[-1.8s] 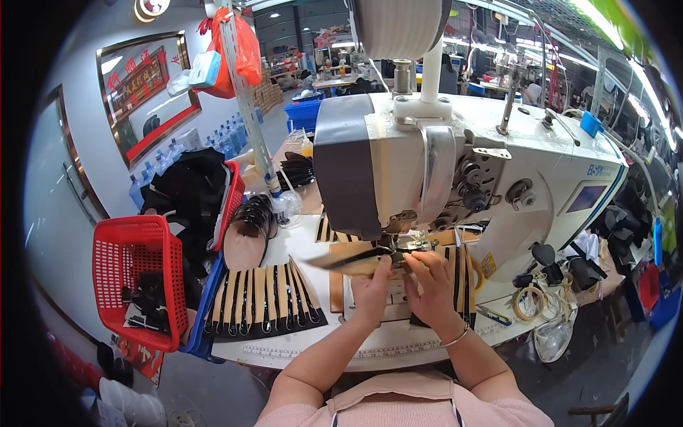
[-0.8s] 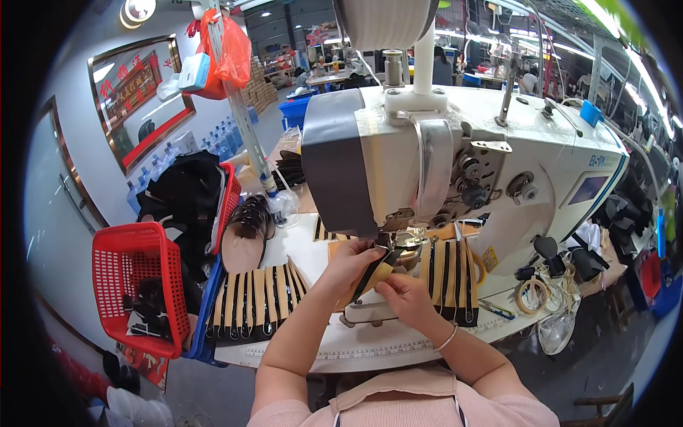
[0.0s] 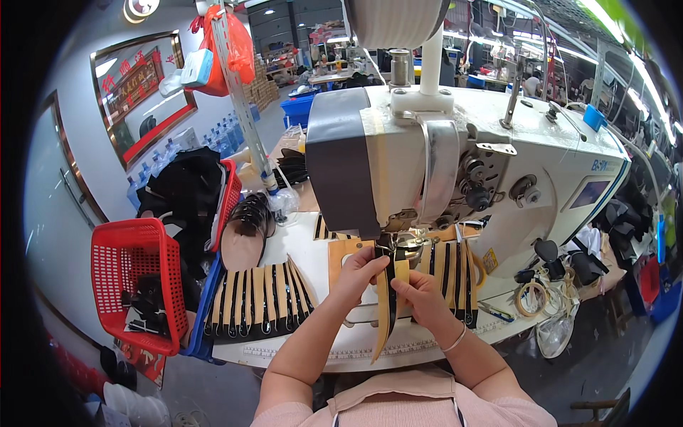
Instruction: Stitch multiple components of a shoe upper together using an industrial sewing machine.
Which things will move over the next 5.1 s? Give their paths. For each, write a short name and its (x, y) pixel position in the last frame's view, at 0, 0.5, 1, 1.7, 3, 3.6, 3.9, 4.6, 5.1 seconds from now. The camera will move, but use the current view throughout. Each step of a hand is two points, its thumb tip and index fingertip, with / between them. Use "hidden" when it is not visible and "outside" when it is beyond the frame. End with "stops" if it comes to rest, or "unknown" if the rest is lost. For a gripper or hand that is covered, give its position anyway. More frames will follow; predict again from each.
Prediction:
tan and black strappy shoe upper: (390, 294) (400, 284) (401, 288) (398, 290) (402, 269) (399, 252) (397, 249) (392, 252) hidden
left hand: (385, 254)/(389, 256) (393, 261)/(393, 264) (393, 258)/(387, 261) (394, 282)/(385, 265) (391, 266)/(385, 251) (387, 264)/(381, 255) (388, 259)/(382, 249) (375, 221)/(383, 221) (349, 212)/(348, 203)
right hand: (396, 279)/(390, 282) (408, 278)/(401, 280) (403, 274)/(399, 278) (401, 304)/(399, 305) (399, 283)/(398, 285) (397, 270)/(391, 274) (402, 292)/(398, 296) (410, 309)/(407, 312) (474, 283)/(483, 273)

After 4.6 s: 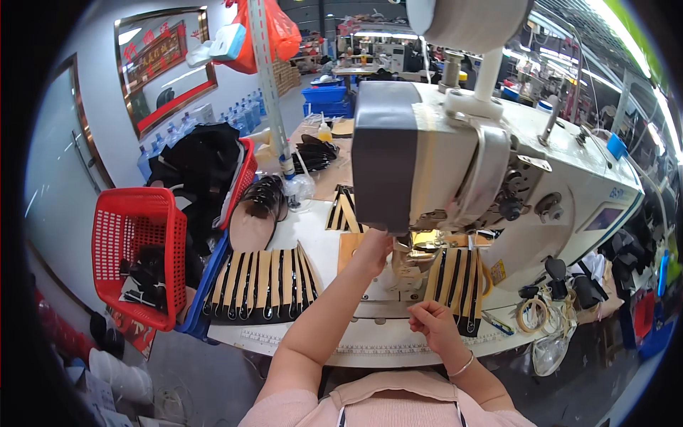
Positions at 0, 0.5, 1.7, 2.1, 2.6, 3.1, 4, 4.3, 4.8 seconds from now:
tan and black strappy shoe upper: (403, 250) hidden hidden hidden hidden hidden (352, 220) stops
tan and black strappy shoe upper: (456, 284) (452, 289) (400, 330) (378, 322) (371, 315) (374, 313) (408, 301) (383, 315) (387, 315)
left hand: (391, 217)/(398, 218) (363, 204)/(363, 195) (404, 254)/(396, 258) (402, 253)/(399, 250) (402, 255)/(398, 250) (403, 256)/(402, 246) (421, 252)/(418, 246) (397, 251)/(386, 236) (397, 274)/(403, 262)
right hand: (415, 309)/(412, 311) (479, 291)/(488, 282) (411, 276)/(400, 280) (416, 269)/(407, 274) (450, 244)/(446, 251) (406, 280)/(403, 281) (452, 259)/(451, 256) (417, 287)/(412, 294) (410, 295)/(397, 296)

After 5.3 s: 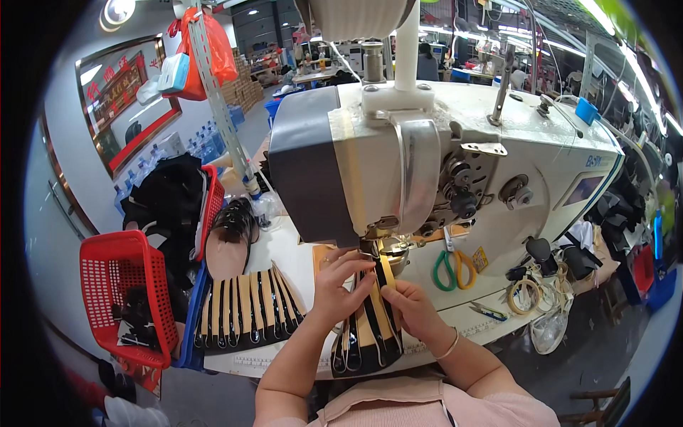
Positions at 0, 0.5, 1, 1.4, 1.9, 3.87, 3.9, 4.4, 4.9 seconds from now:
tan and black strappy shoe upper: (369, 320) (374, 311) (378, 298) (377, 291) (377, 298) (380, 265) (381, 264) (379, 259) (375, 257)
left hand: (370, 276)/(371, 264) (382, 307)/(380, 280) (386, 351)/(392, 328) (372, 339)/(389, 324) (380, 349)/(390, 341) (369, 285)/(377, 276) (369, 285)/(376, 278) (364, 275)/(370, 270) (358, 267)/(367, 261)
right hand: (386, 287)/(377, 295) (391, 303)/(386, 307) (410, 332)/(392, 333) (403, 330)/(389, 336) (400, 344)/(389, 358) (400, 286)/(399, 275) (400, 287)/(396, 277) (394, 281)/(389, 270) (392, 277)/(385, 266)

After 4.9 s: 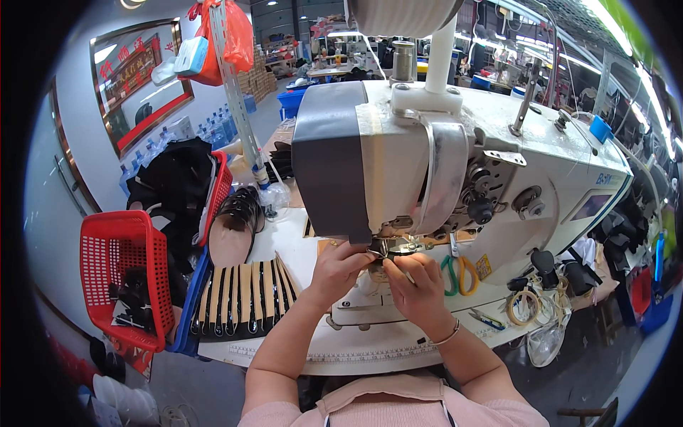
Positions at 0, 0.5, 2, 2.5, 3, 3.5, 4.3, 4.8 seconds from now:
tan and black strappy shoe upper: (382, 254) (383, 256) (364, 287) (371, 286) (379, 289) (380, 283) (378, 284) (395, 290)
left hand: (364, 263)/(374, 258) (367, 266)/(376, 258) (376, 250)/(367, 240) (376, 256)/(372, 241) (377, 254)/(375, 250) (378, 256)/(376, 256) (374, 261)/(382, 266) (380, 264)/(388, 268)
right hand: (397, 276)/(391, 264) (398, 274)/(395, 262) (400, 273)/(396, 259) (432, 252)/(430, 239) (401, 272)/(401, 259) (395, 297)/(397, 273) (403, 299)/(404, 270) (411, 291)/(410, 271)

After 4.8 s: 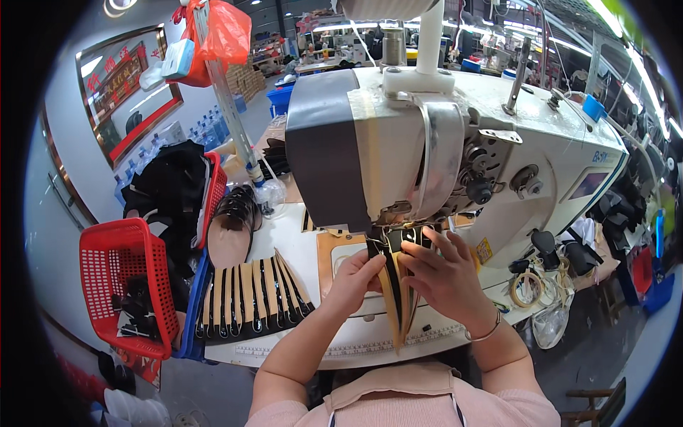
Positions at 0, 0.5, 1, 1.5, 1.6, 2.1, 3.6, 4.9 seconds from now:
tan and black strappy shoe upper: (397, 280) (394, 277) (401, 271) (400, 282) (405, 287) (419, 281) (411, 248) (356, 281)
left hand: (381, 255)/(389, 258) (380, 246)/(385, 249) (379, 250)/(377, 248) (376, 273)/(385, 264) (375, 274)/(385, 266) (383, 276)/(392, 263) (376, 271)/(386, 265) (370, 309)/(374, 292)
right hand: (413, 280)/(411, 260) (410, 267)/(406, 249) (429, 240)/(437, 227) (431, 278)/(409, 272) (439, 284)/(413, 279) (447, 280)/(436, 263) (438, 245)/(434, 243) (371, 281)/(365, 275)

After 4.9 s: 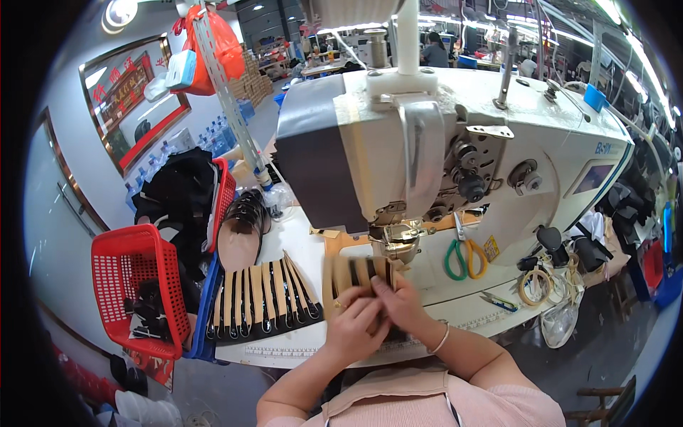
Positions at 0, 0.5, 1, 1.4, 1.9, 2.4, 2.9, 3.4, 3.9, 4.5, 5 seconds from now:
tan and black strappy shoe upper: (361, 282) (371, 315) (377, 310) (378, 305) (375, 294) (373, 298) (375, 293) (381, 300) (394, 281) stops
left hand: (375, 309)/(378, 293) (381, 255)/(383, 255) (379, 248)/(380, 248) (380, 248)/(383, 246) (382, 248)/(384, 245) (381, 247)/(385, 243) (379, 241)/(382, 236) (383, 249)/(382, 241) (397, 343)/(403, 319) (399, 347)/(399, 338) (390, 344)/(398, 328)
right hand: (375, 282)/(370, 276) (413, 265)/(393, 271) (411, 256)/(391, 262) (411, 255)/(393, 263) (428, 246)/(426, 237) (406, 257)/(406, 247) (436, 240)/(445, 226) (399, 313)/(399, 311) (408, 328)/(401, 316) (414, 334)/(400, 329) (411, 339)/(403, 333)

